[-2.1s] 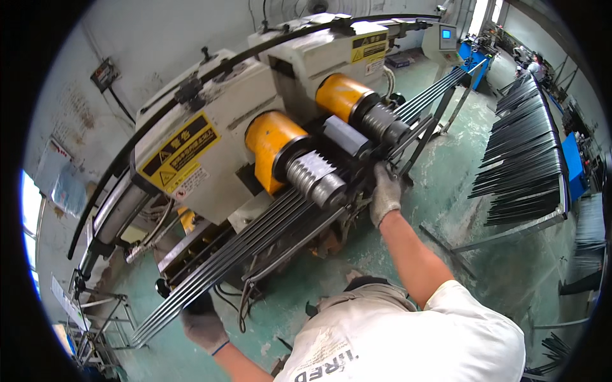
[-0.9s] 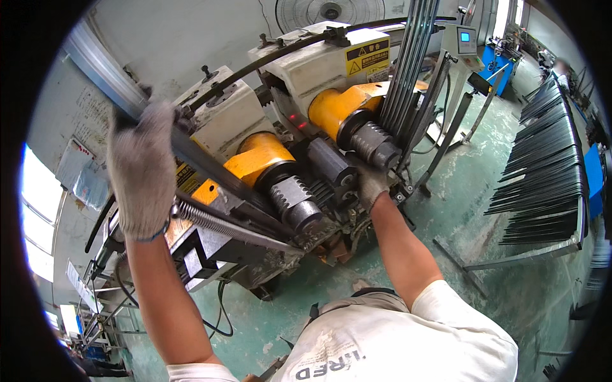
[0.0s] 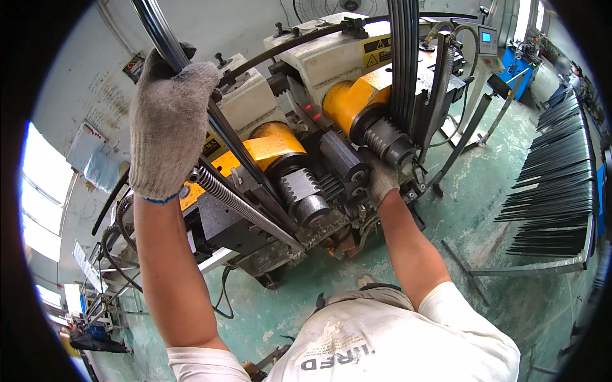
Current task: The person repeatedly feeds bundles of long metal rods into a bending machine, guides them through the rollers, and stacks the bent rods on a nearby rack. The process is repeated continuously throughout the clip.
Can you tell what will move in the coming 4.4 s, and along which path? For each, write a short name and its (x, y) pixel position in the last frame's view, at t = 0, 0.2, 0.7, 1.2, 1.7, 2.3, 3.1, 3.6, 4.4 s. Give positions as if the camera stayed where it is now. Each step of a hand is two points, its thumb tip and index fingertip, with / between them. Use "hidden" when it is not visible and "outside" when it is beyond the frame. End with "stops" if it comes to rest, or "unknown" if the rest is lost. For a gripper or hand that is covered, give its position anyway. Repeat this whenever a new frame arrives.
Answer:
bundle of dark metal rods: (331, 186) (331, 186) (331, 187) (335, 190) (331, 189) (334, 191) outside hidden hidden
left hand: (206, 73)/(197, 66) (208, 75)/(198, 63) (173, 54)/(181, 35) (182, 110)/(194, 90) (172, 118)/(194, 104) (186, 110)/(196, 105) unknown
right hand: (364, 151)/(365, 145) (364, 149)/(366, 144) (364, 148)/(365, 143) (364, 159)/(362, 154) (363, 164)/(361, 157) (364, 162)/(363, 157) (302, 285)/(296, 279) unknown

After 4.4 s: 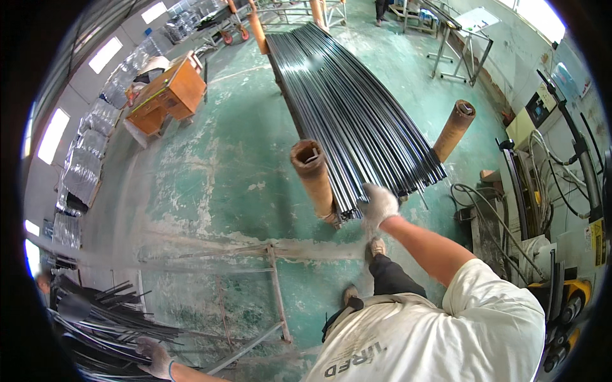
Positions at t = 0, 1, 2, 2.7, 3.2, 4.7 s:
bundle of dark metal rods: hidden hidden (360, 126) (356, 122) (348, 155) (519, 300)
left hand: (138, 365)/(135, 357) (346, 186)/(349, 188) (356, 193)/(355, 195) (351, 198)/(350, 200) (369, 174)/(372, 180) (544, 162)/(545, 168)
right hand: (354, 205)/(361, 195) (359, 187)/(366, 186) (387, 196)/(389, 196) (385, 187)/(386, 187) (427, 274)/(432, 270) (541, 352)/(537, 352)

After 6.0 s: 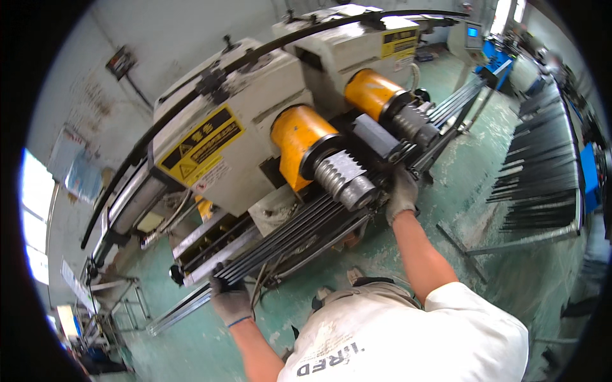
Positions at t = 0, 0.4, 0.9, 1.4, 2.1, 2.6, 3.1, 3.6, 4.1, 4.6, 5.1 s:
bundle of dark metal rods: (330, 210) (331, 209) (342, 199) (315, 219) (337, 208) (339, 196) (365, 174) (346, 180) (351, 174) stops
left hand: (208, 278)/(210, 267) (209, 281)/(215, 272) (200, 289)/(205, 276) (148, 328)/(148, 319) (161, 343)/(164, 331) (223, 309)/(234, 300) (207, 300)/(217, 283) (192, 285)/(197, 269) (106, 239)/(116, 222) (236, 41)/(209, 52) (295, 28)/(285, 21)
right hand: (402, 163)/(389, 168) (413, 197)/(408, 199) (394, 222)/(393, 222) (396, 255)/(396, 259) (370, 254)/(372, 259) (387, 234)/(386, 236) (402, 163)/(395, 159) (392, 146)/(380, 147) (386, 137)/(380, 135) stops

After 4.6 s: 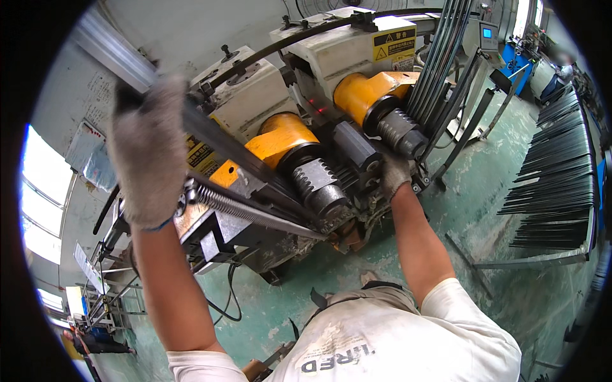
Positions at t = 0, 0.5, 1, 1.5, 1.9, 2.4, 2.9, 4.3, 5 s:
bundle of dark metal rods: (346, 178) (344, 178) (344, 178) (342, 178) (336, 181) (342, 187) (342, 187) outside hidden
left hand: (178, 80)/(169, 86) (229, 56)/(223, 49) (219, 67)/(225, 51) (211, 58)/(227, 37) (185, 76)/(194, 57) (181, 122)/(208, 95) (184, 116)/(209, 91) unknown
right hand: (376, 143)/(376, 137) (375, 144)/(375, 139) (373, 145)/(375, 139) (373, 144)/(374, 139) (370, 147)/(370, 141) (371, 156)/(369, 150) (373, 155)/(370, 149) (264, 375)/(252, 358) unknown

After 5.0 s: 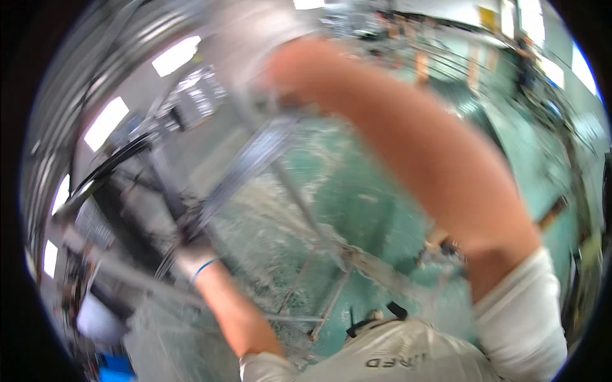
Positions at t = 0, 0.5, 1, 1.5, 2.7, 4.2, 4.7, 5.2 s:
bundle of dark metal rods: hidden hidden hidden (476, 187) (471, 226) outside outside outside
left hand: (177, 222)/(179, 214) (237, 252)/(245, 242) (451, 154)/(445, 154) (487, 176)/(486, 172) (494, 218)/(496, 226) unknown
right hand: (246, 35)/(256, 16) (448, 248)/(454, 239) (489, 231)/(508, 232) (494, 236)/(495, 238) (473, 353)/(474, 364) unknown

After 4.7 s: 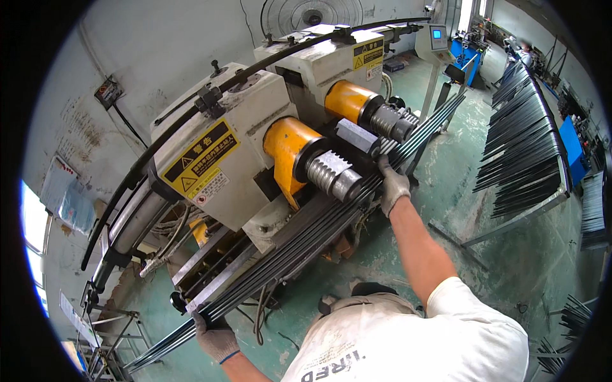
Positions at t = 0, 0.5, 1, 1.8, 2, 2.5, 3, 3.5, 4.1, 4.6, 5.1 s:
bundle of dark metal rods: (330, 218) (324, 215) (320, 222) (331, 216) (339, 201) (323, 210) (319, 213) (336, 205) (361, 236) (328, 225) (350, 177)
left hand: (192, 315)/(197, 304) (222, 286)/(228, 277) (206, 298)/(209, 287) (231, 276)/(236, 266) (238, 272)/(242, 263) (162, 349)/(161, 340) (160, 350)/(156, 344) (156, 359)/(157, 347) (262, 305)/(262, 299) (264, 288)/(264, 282) (212, 302)/(217, 284)
right hand: (384, 158)/(384, 164) (371, 154)/(365, 159) (379, 157)/(371, 161) (400, 196)/(397, 197) (388, 205)/(388, 203) (391, 242)/(391, 246) (391, 254)/(391, 257) (374, 255)/(377, 262) (384, 227)/(386, 230) (385, 214)/(385, 215) (388, 150)/(381, 151)

